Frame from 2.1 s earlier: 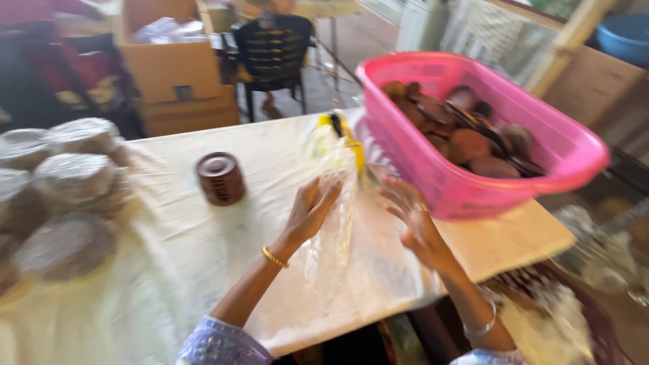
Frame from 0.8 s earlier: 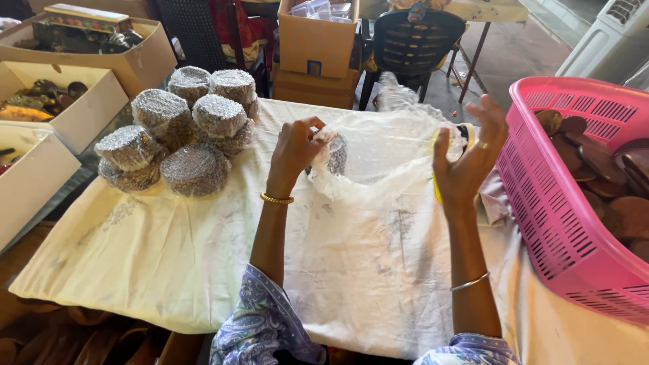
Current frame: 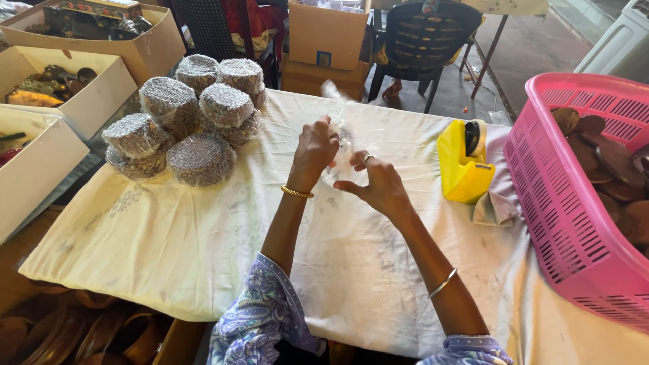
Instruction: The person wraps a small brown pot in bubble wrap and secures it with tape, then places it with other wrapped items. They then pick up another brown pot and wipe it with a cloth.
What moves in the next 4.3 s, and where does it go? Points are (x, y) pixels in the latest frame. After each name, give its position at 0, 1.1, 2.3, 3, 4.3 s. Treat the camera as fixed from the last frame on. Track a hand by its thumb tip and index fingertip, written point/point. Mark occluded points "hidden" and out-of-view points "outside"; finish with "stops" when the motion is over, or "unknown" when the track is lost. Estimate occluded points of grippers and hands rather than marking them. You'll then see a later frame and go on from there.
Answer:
clear bubble wrap sheet: (340, 142) (363, 148) (390, 156) (371, 129) (281, 43)
left hand: (333, 134)/(332, 130) (380, 135)/(371, 81) (379, 166)/(364, 157) (338, 103)/(339, 105) (281, 82)/(282, 88)
right hand: (335, 188)/(353, 160) (378, 144)/(401, 115) (448, 122)/(447, 118) (407, 140)/(420, 123) (494, 116)/(478, 119)

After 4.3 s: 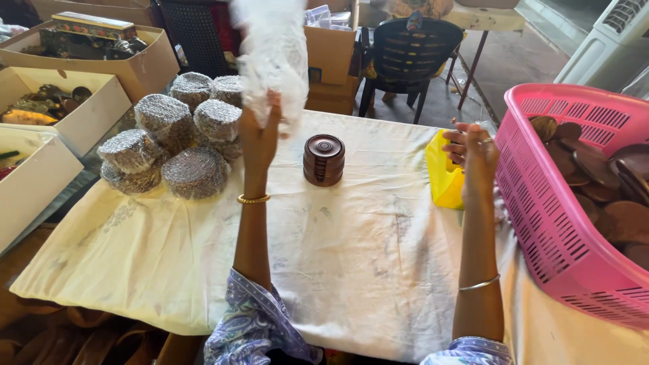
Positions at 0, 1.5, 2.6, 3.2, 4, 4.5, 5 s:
small round brown wooden pot: (323, 160) (323, 160) (329, 158) (353, 176) (371, 197) stops
clear bubble wrap sheet: (272, 61) (345, 140) (340, 155) (353, 177) (371, 189) (367, 196) (366, 200)
left hand: (272, 97)/(273, 103) (289, 117)/(287, 109) (335, 182)/(316, 133) (352, 203)/(337, 153) (355, 165)/(342, 141) (342, 173)/(334, 155) (390, 192)/(388, 146)
right hand: (474, 125)/(461, 128) (406, 144)/(414, 142) (364, 172)/(386, 157) (393, 164)/(409, 156) (435, 144)/(441, 135) (367, 208)/(367, 168) (370, 222)/(366, 174)

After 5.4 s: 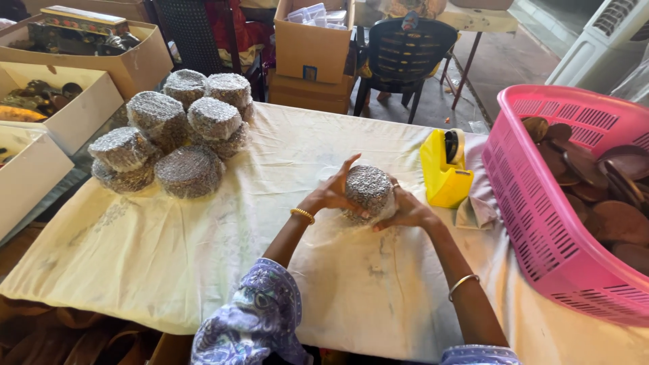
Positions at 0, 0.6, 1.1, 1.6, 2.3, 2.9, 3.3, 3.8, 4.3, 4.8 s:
clear bubble wrap sheet: (366, 195) (366, 192) (366, 196) (366, 195) (365, 195) (368, 195) (367, 193) (375, 182) (378, 184) (372, 189)
left hand: (363, 219)/(359, 153) (361, 225)/(356, 173) (359, 225)/(356, 164) (355, 233)/(349, 167) (354, 232)/(351, 170) (356, 233)/(351, 175) (359, 224)/(349, 179) (371, 191)/(349, 200) (383, 195)/(350, 191) (378, 187)/(342, 198)
right hand: (375, 230)/(379, 175) (397, 209)/(398, 190) (405, 217)/(397, 210) (394, 227)/(385, 214) (371, 221)/(408, 163) (374, 228)/(390, 190) (372, 223)/(384, 200) (382, 199)/(404, 184) (392, 188)/(406, 182) (400, 185)/(397, 183)

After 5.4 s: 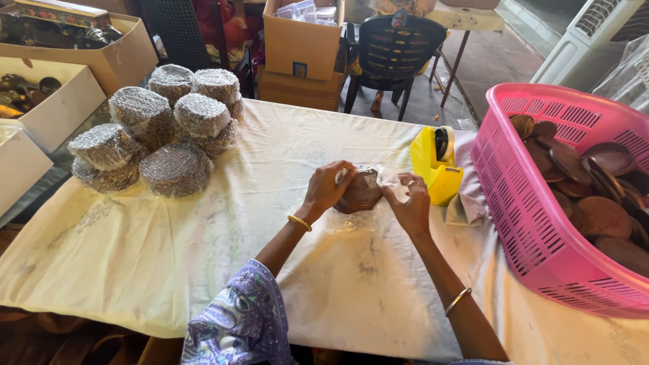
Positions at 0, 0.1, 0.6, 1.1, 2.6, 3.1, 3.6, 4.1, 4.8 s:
left hand: (357, 173)/(355, 168) (353, 168)/(353, 168) (345, 153)/(346, 154) (369, 173)/(341, 141) (368, 173)/(366, 167) (365, 178)/(368, 172) (358, 177)/(355, 156) (350, 182)/(356, 169) (345, 170)/(346, 161)
right hand: (383, 187)/(400, 178) (378, 185)/(398, 174) (371, 176)/(375, 169) (390, 175)/(397, 171) (394, 168)/(399, 164) (398, 166)/(393, 157) (372, 176)/(375, 168) (365, 180)/(374, 159) (363, 180)/(362, 172)

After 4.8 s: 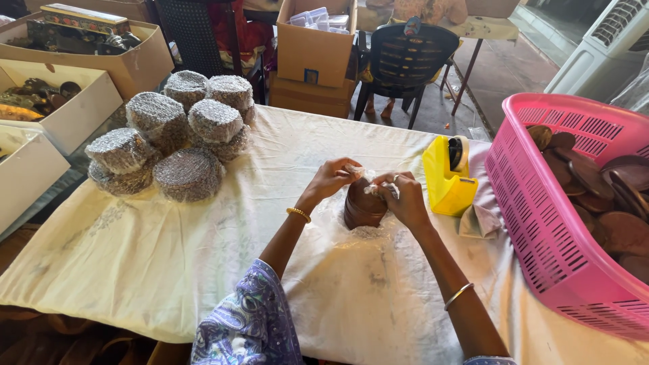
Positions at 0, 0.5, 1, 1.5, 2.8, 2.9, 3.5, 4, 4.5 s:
clear bubble wrap sheet: (367, 202) (368, 202) (366, 203) (367, 206) (375, 212) (376, 213) (369, 213) stops
left hand: (359, 178)/(360, 168) (360, 183)/(364, 175) (360, 171)/(357, 162) (373, 181)/(373, 178) (373, 194)/(375, 186) (373, 193)/(375, 186) (373, 194)/(374, 187) (361, 185)/(376, 178) (365, 179)/(373, 177)
right hand: (378, 188)/(377, 180) (378, 187)/(376, 170) (380, 185)/(377, 179) (377, 185)/(388, 163) (411, 191)/(401, 177) (414, 189)/(406, 172) (392, 194)/(390, 187) (391, 188)/(388, 181) (402, 226)/(395, 195)

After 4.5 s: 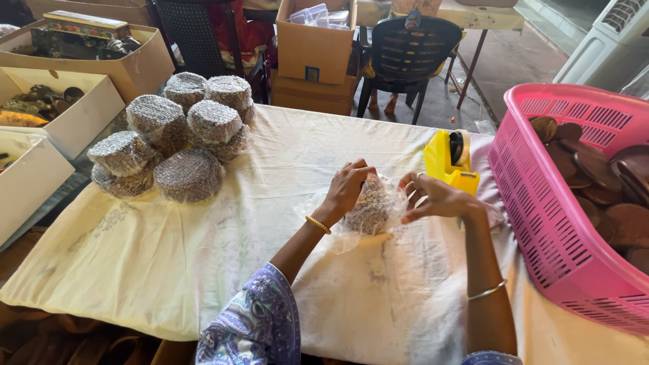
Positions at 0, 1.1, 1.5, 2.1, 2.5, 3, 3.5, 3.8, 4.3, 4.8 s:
left hand: (367, 177)/(375, 175) (364, 172)/(365, 181) (363, 158)/(364, 173) (340, 204)/(328, 177) (338, 179)/(338, 181) (351, 178)/(352, 174) (361, 182)/(360, 178) (335, 201)/(331, 181) (366, 172)/(361, 166) (361, 158)/(361, 166)
right hand: (404, 224)/(397, 192) (384, 186)/(385, 181) (377, 182)/(377, 179) (373, 178)/(378, 181) (370, 181)/(380, 184) (368, 184)/(378, 186) (367, 187)/(361, 176) (370, 185)/(363, 178) (375, 185)/(371, 175) (385, 174)/(372, 162)

